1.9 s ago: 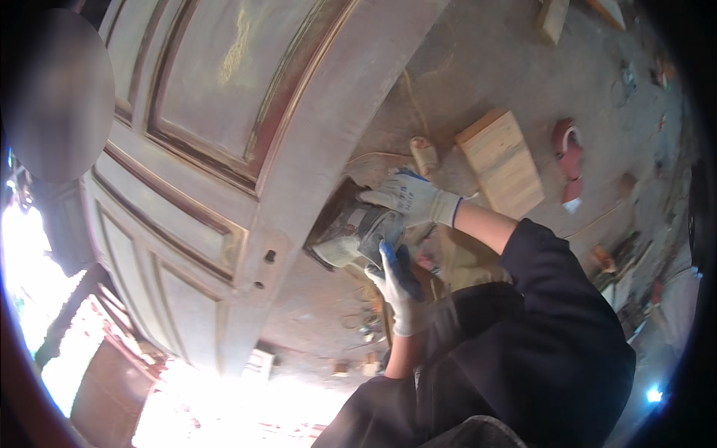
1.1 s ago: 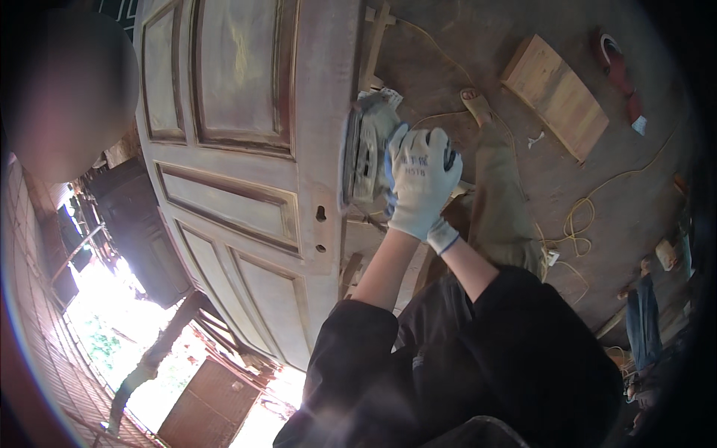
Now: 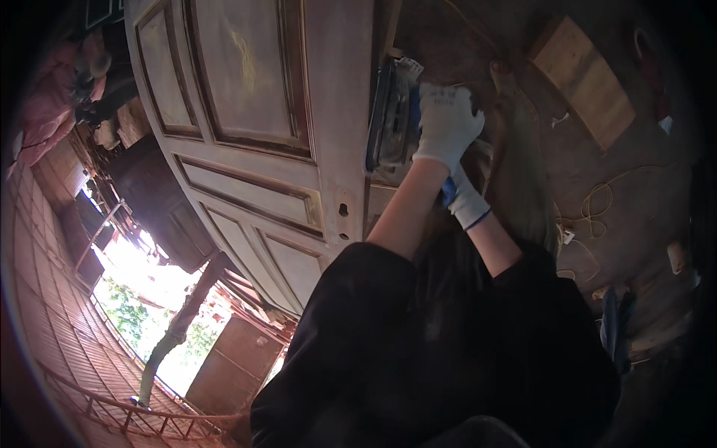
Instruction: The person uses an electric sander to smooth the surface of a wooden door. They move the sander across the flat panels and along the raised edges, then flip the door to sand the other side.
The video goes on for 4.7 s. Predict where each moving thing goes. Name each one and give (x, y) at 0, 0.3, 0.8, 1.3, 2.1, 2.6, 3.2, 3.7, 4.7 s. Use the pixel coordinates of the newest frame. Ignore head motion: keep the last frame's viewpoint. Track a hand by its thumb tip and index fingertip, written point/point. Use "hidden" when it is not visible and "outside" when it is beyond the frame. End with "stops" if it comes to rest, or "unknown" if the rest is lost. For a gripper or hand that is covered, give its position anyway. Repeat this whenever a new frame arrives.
blue-grey electric sander: (404, 116) (395, 163) (419, 56) outside outside outside outside outside outside
left hand: (480, 112)/(464, 102) (464, 175)/(454, 154) outside outside stops
right hand: (436, 141)/(424, 136) (419, 177)/(412, 167) (422, 94)/(422, 88) outside outside outside outside outside outside

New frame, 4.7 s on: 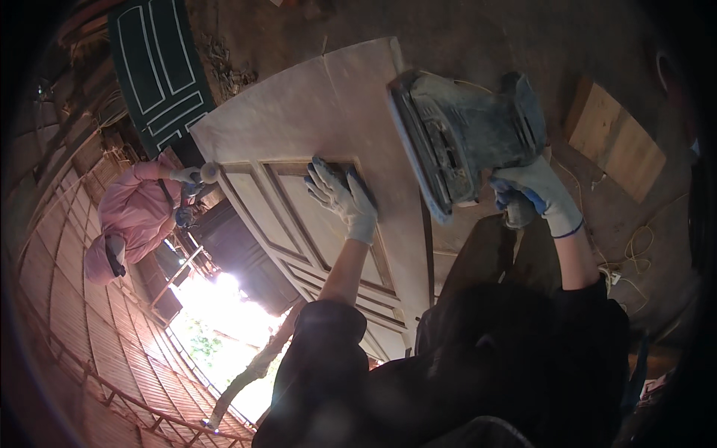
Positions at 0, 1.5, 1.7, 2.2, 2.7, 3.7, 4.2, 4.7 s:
blue-grey electric sander: (468, 137) (489, 220) (508, 219) (513, 238) (498, 224) (470, 118) (474, 123) (473, 123)
left hand: (351, 171)/(313, 163) (338, 186)/(316, 174) (495, 277)/(492, 261) (517, 254)/(526, 254) (520, 264)/(503, 253) (522, 181)/(518, 170) stops
right hand: (494, 169)/(490, 163) (496, 246)/(497, 242) (511, 247)/(515, 240) (503, 288)/(518, 265) (515, 243)/(531, 219) (503, 82)/(500, 77) stops

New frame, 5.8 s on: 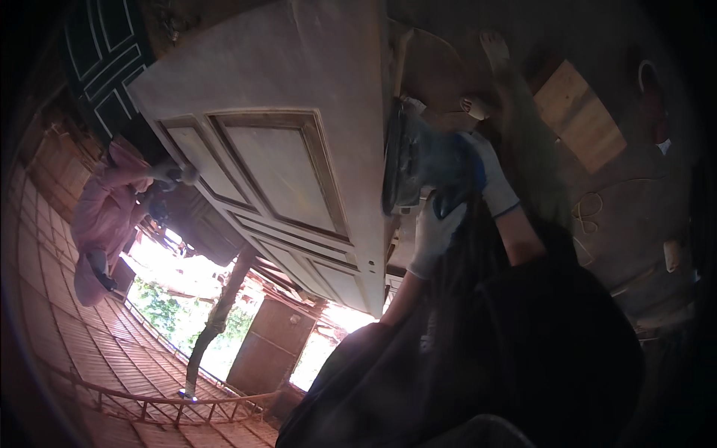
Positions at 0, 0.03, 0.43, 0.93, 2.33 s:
blue-grey electric sander: (431, 159) (430, 162) (424, 163) (431, 138) (432, 111)
left hand: (462, 206)/(450, 187) (460, 210)/(448, 191) (464, 209)/(452, 191) (506, 176)/(493, 163) (493, 157)/(486, 149)
right hand: (457, 137)/(451, 133) (455, 142)/(450, 139) (457, 138)/(455, 130) (469, 105)/(474, 85) (471, 73)/(475, 67)

